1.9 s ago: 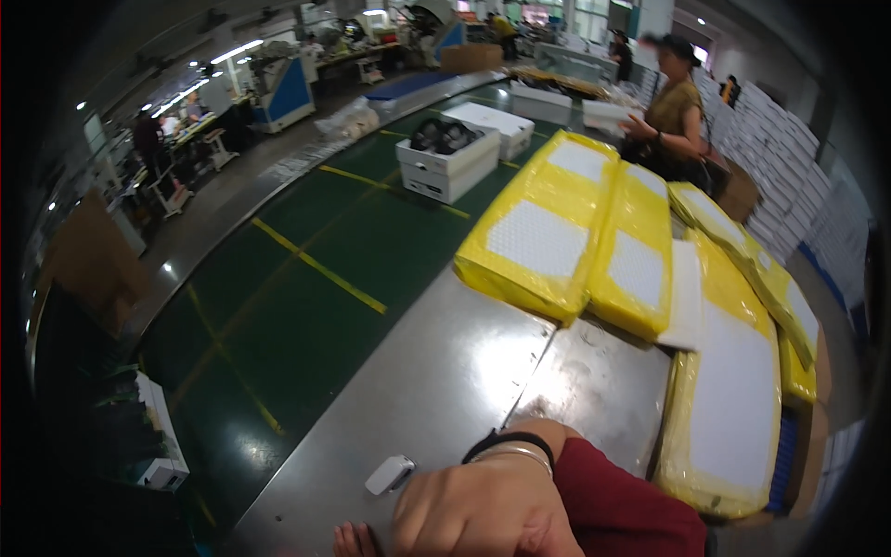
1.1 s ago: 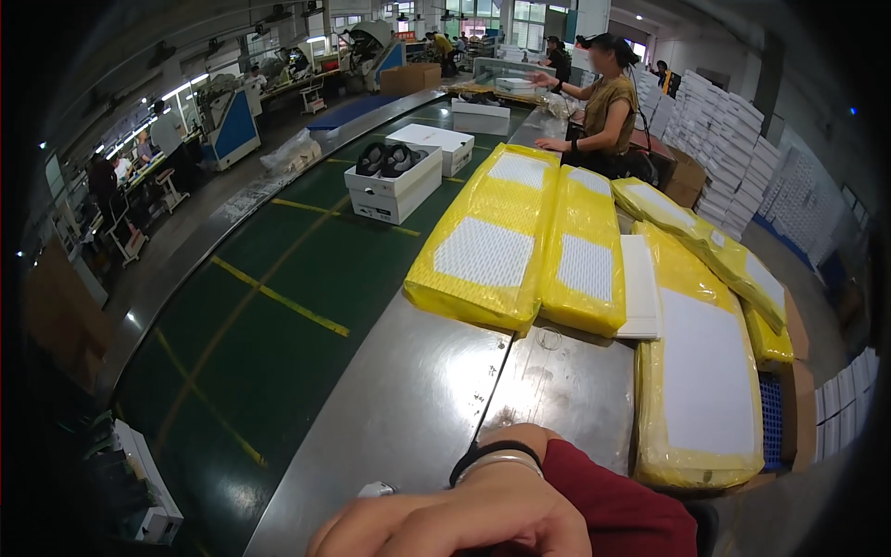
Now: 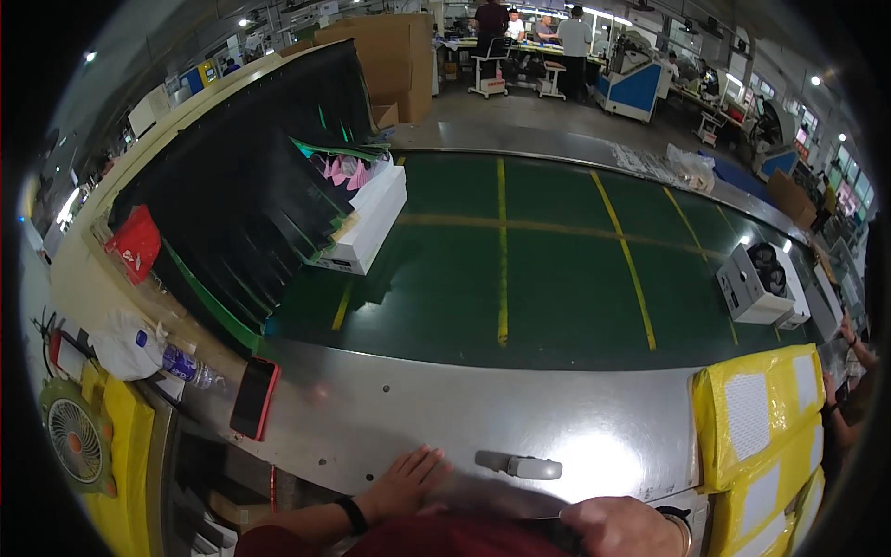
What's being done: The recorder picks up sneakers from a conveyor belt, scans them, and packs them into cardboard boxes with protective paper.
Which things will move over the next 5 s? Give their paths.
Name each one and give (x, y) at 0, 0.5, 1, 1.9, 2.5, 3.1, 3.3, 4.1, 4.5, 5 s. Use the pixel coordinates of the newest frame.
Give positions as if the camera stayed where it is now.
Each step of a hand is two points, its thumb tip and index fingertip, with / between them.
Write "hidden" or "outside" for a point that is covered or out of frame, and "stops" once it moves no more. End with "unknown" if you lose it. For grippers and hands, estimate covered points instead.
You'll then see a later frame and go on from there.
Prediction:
pair of pink and navy sneakers: (345, 170) (345, 170) (345, 170) (345, 170) (345, 170) (345, 170) (345, 170) (346, 184) (363, 194) (387, 236)
white shoebox base: (362, 244) (362, 244) (362, 244) (362, 244) (362, 244) (362, 244) (362, 244) (370, 257) (372, 254) (417, 329)
white shoebox lid: (365, 212) (365, 212) (365, 212) (365, 212) (365, 212) (365, 212) (365, 212) (372, 229) (374, 227) (418, 294)
left hand: (444, 505)/(446, 468) (433, 497)/(442, 467) (429, 501)/(430, 464) (431, 501)/(434, 465) (422, 502)/(426, 465) (407, 488)/(408, 454) (380, 429)/(380, 404) (344, 250)/(352, 257) (352, 248)/(356, 261) (429, 330)/(435, 341)

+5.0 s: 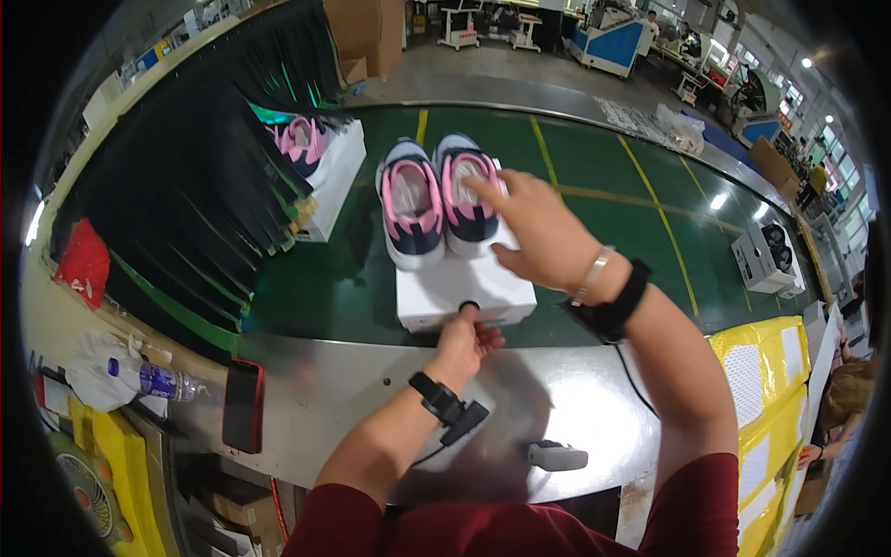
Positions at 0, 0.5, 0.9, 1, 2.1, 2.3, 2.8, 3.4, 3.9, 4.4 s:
small grey hand stamp: (558, 457) (558, 457) (558, 457) (558, 457) (558, 457) (558, 457) (482, 424) (441, 425) (582, 421) (563, 438)
pair of pink and navy sneakers: (439, 198) (546, 214) (676, 394) (673, 401) (657, 392) (657, 392) (657, 392) (657, 392) (657, 392) (668, 393)
white shoebox base: (466, 306) (460, 301) (523, 244) (517, 252) (579, 254) stops
white shoebox lid: (464, 265) (473, 261) (504, 225) (494, 235) (447, 255) (432, 308) (463, 371) (463, 361) (465, 361) (534, 227)
left hand: (476, 305)/(481, 316) (464, 301)/(473, 302) (466, 280)/(494, 285) (464, 292)/(491, 298) (376, 262)/(374, 239) (343, 325)/(346, 297) (411, 403)/(409, 379) (422, 402)/(417, 380) (404, 399)/(402, 381) (457, 265)/(463, 247)
right hand: (506, 239)/(474, 183) (570, 263)/(561, 237) (677, 446)/(673, 439) (682, 445)/(675, 440) (630, 301)/(650, 265) (582, 417)/(597, 368) (498, 438)/(494, 408) (449, 438)/(440, 412) (596, 431)/(604, 403) (645, 461)/(671, 426)

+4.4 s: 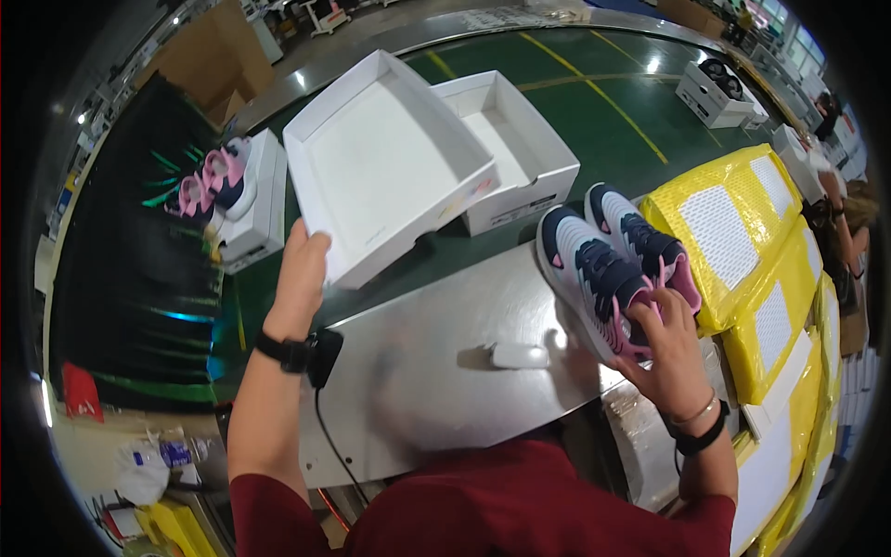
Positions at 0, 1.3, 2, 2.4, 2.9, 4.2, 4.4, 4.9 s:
pair of pink and navy sneakers: (617, 272) (469, 98) (500, 98) stops
white shoebox lid: (387, 164) (458, 114) stops
left hand: (323, 237)/(329, 218) (419, 372)/(388, 314) (402, 347)/(373, 297) (395, 341)/(366, 296) (388, 345)/(360, 299) (377, 356)/(349, 308) (360, 360)/(345, 314) (246, 238)/(261, 246)
right hand: (621, 361)/(633, 311) (484, 172)/(509, 149) (546, 366)/(567, 333) (539, 364)/(560, 333) (532, 367)/(553, 336) (520, 381)/(541, 348) (515, 387)/(536, 355) (531, 395)/(553, 358)

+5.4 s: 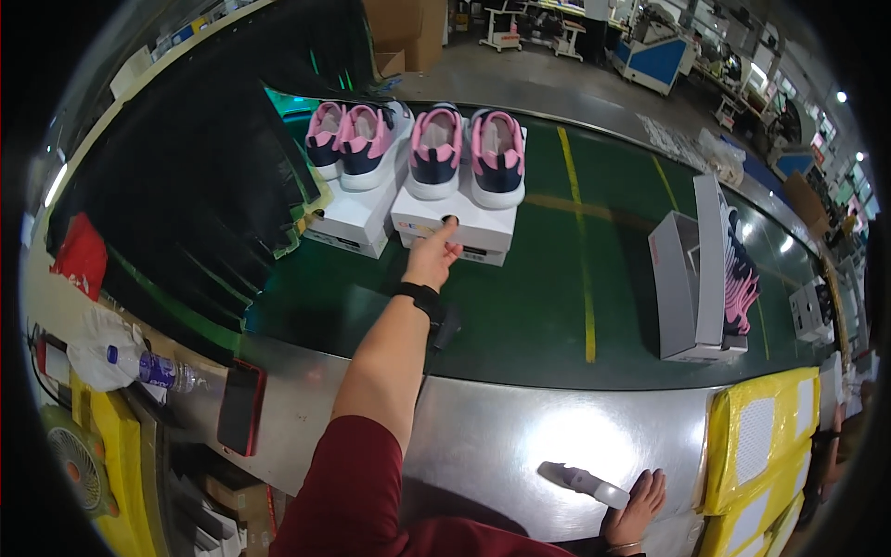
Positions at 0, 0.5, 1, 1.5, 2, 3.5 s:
small grey hand stamp: (596, 487) (596, 487) (596, 487) (596, 487) (596, 487) (422, 447)
pair of pink and navy sneakers: (466, 153) (505, 233) (677, 351) (653, 441) (670, 435) (670, 435)
white shoebox base: (457, 240) (499, 338) (518, 310) (517, 294) (502, 261) (532, 307)
white shoebox lid: (459, 202) (507, 294) (513, 253) (480, 255) (468, 230) (446, 390)
left hand: (453, 220)/(446, 225) (506, 339)/(505, 335) (470, 309)/(475, 305) (447, 336)/(464, 353) (484, 278)/(489, 245) (398, 424)/(401, 411)
right hand: (620, 495)/(649, 475) (544, 306)/(518, 251) (695, 445)/(696, 434) (673, 505)/(665, 499) (494, 322)/(503, 263) (425, 463)/(420, 439)

